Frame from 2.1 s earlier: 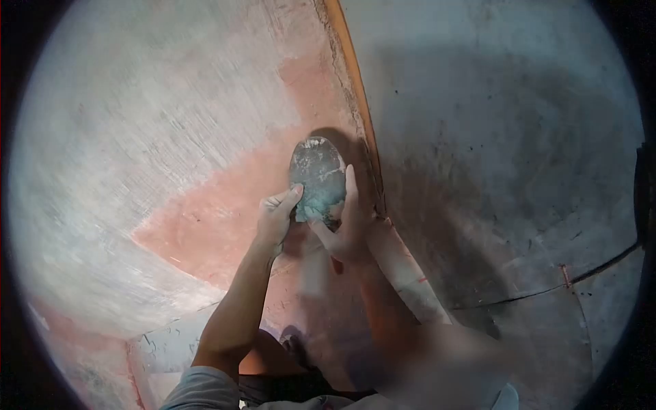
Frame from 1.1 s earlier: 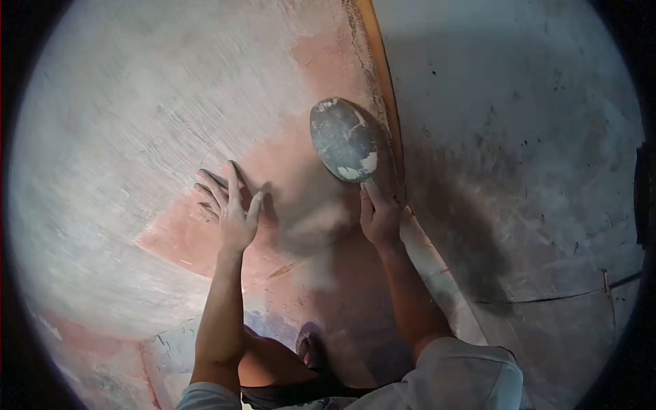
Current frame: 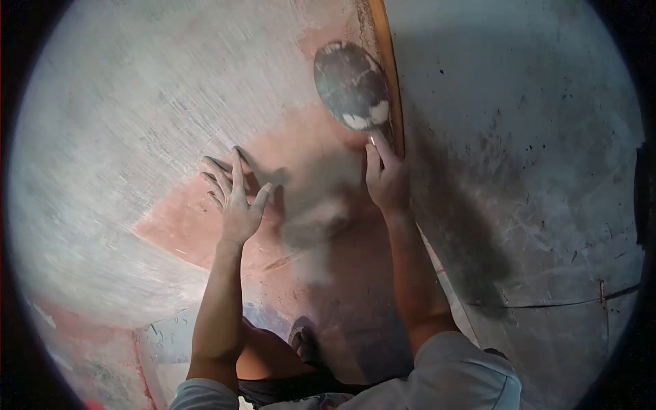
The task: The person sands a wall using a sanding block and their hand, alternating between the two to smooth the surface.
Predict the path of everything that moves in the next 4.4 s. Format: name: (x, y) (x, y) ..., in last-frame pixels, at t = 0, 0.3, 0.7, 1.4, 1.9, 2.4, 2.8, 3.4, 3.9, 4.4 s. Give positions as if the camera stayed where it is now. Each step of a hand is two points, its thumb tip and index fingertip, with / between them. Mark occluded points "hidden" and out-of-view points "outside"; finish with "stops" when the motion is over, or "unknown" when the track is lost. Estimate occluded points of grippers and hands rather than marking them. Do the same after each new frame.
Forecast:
dark oval sanding paddle with handle: (353, 87) (341, 80) (361, 123) (348, 63) (345, 62) (350, 75) (345, 69) (346, 77) (343, 86) (343, 84)
right hand: (370, 147)/(371, 134) (367, 144)/(368, 129) (376, 170)/(374, 158) (366, 130)/(366, 115) (362, 127)/(360, 110) (365, 140)/(365, 121) (363, 131)/(363, 115) (364, 139)/(365, 123) (362, 146)/(359, 130) (364, 149)/(363, 132)

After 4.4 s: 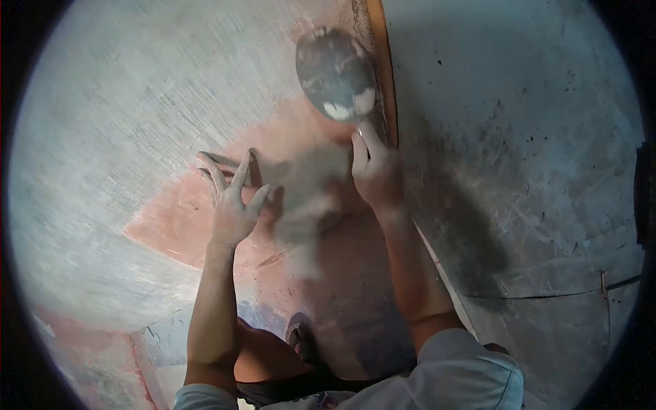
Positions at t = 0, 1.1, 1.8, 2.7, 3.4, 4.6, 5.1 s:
dark oval sanding paddle with handle: (336, 75) (339, 131) (317, 81) (324, 115) (322, 97) (337, 92) (340, 90)
right hand: (358, 141)/(356, 124) (361, 172)/(363, 165) (339, 138)/(338, 142) (347, 151)/(339, 150) (340, 144)/(341, 140) (351, 141)/(355, 141) (355, 134)/(360, 135)

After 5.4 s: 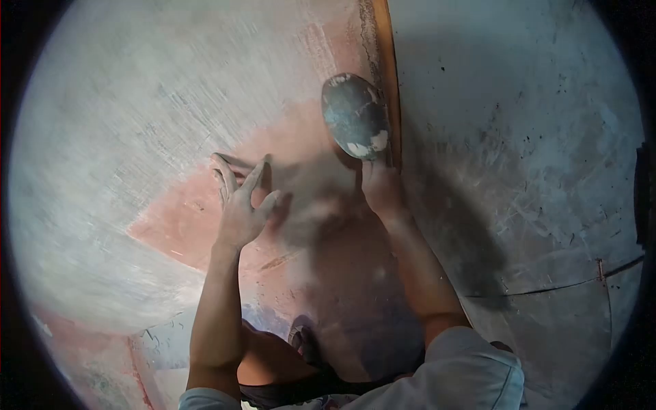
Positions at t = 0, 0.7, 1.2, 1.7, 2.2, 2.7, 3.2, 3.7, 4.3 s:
dark oval sanding paddle with handle: (356, 118) (344, 82) (346, 87) (339, 96) (345, 97) (343, 98) (335, 85) (324, 79) (322, 84)
right hand: (367, 151)/(373, 150) (360, 129)/(361, 124) (359, 128)/(362, 133) (355, 140)/(359, 128) (363, 135)/(358, 130) (364, 138)/(361, 139) (352, 135)/(352, 121) (345, 132)/(347, 124) (339, 138)/(346, 131)

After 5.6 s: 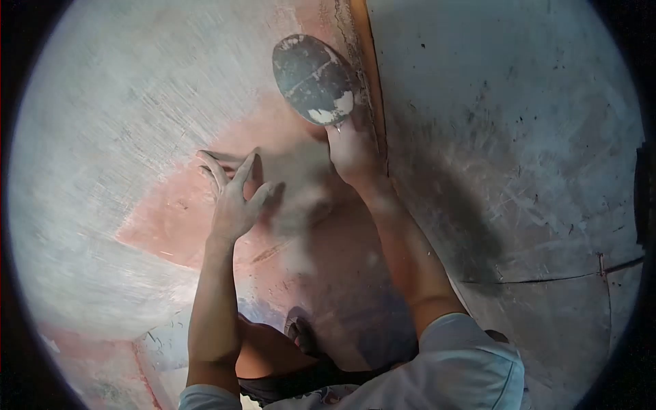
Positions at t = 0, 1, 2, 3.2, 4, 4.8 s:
dark oval sanding paddle with handle: (314, 81) (323, 84) (307, 97) (339, 106) (351, 88) (288, 118)
right hand: (328, 127)/(334, 104) (338, 130)/(342, 109) (322, 129)/(328, 98) (371, 162)/(369, 156) (336, 161)/(359, 144) (261, 134)/(280, 89)

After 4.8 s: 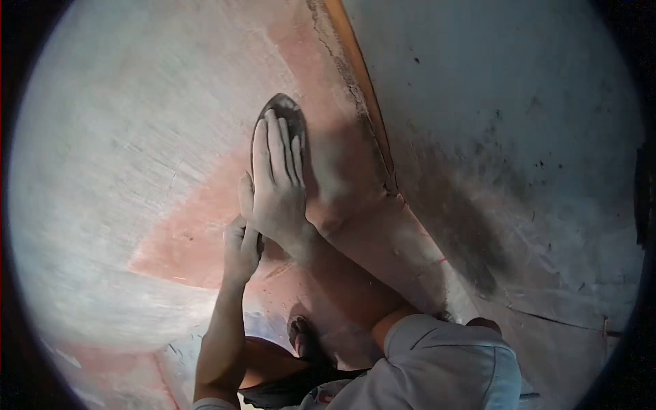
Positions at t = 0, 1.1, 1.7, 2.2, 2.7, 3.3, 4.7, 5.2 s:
dark oval sanding paddle with handle: (280, 149) (313, 108) (286, 129) (290, 114) (314, 93) (278, 136) (309, 102) (299, 121)
left hand: (254, 215)/(262, 233) (262, 170)/(262, 194) (248, 199)/(252, 213) (247, 189)/(251, 205) (270, 160)/(277, 157) (244, 200)/(250, 219) (264, 177)/(259, 195) (266, 195)/(259, 210)
right hand: (251, 173)/(265, 122) (274, 118)/(312, 72) (253, 143)/(278, 102) (257, 130)/(280, 85) (271, 111)/(305, 60) (248, 154)/(266, 106) (274, 121)/(310, 66) (261, 137)/(289, 83)

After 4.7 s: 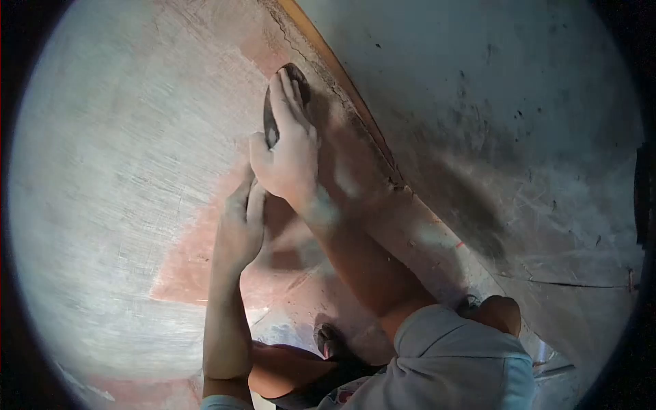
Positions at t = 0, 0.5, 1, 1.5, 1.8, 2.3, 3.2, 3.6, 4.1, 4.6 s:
dark oval sanding paddle with handle: (286, 111) (282, 131) (272, 140) (269, 118) (261, 149) (274, 120) (274, 118) (278, 106) (272, 116) (280, 142)
left hand: (257, 188)/(257, 206) (265, 205)/(262, 221) (256, 209)/(261, 225) (254, 203)/(252, 208) (254, 218)/(262, 232) (256, 193)/(265, 217) (259, 189)/(267, 211) (262, 178)/(269, 200) (263, 198)/(270, 216) (267, 213)/(273, 231)
right hand: (257, 135)/(279, 78) (249, 152)/(264, 98) (250, 167)/(251, 117) (247, 145)/(256, 88) (241, 179)/(242, 126) (249, 144)/(259, 89) (251, 144)/(259, 88) (251, 134)/(260, 78) (248, 141)/(250, 93) (252, 162)/(256, 120)

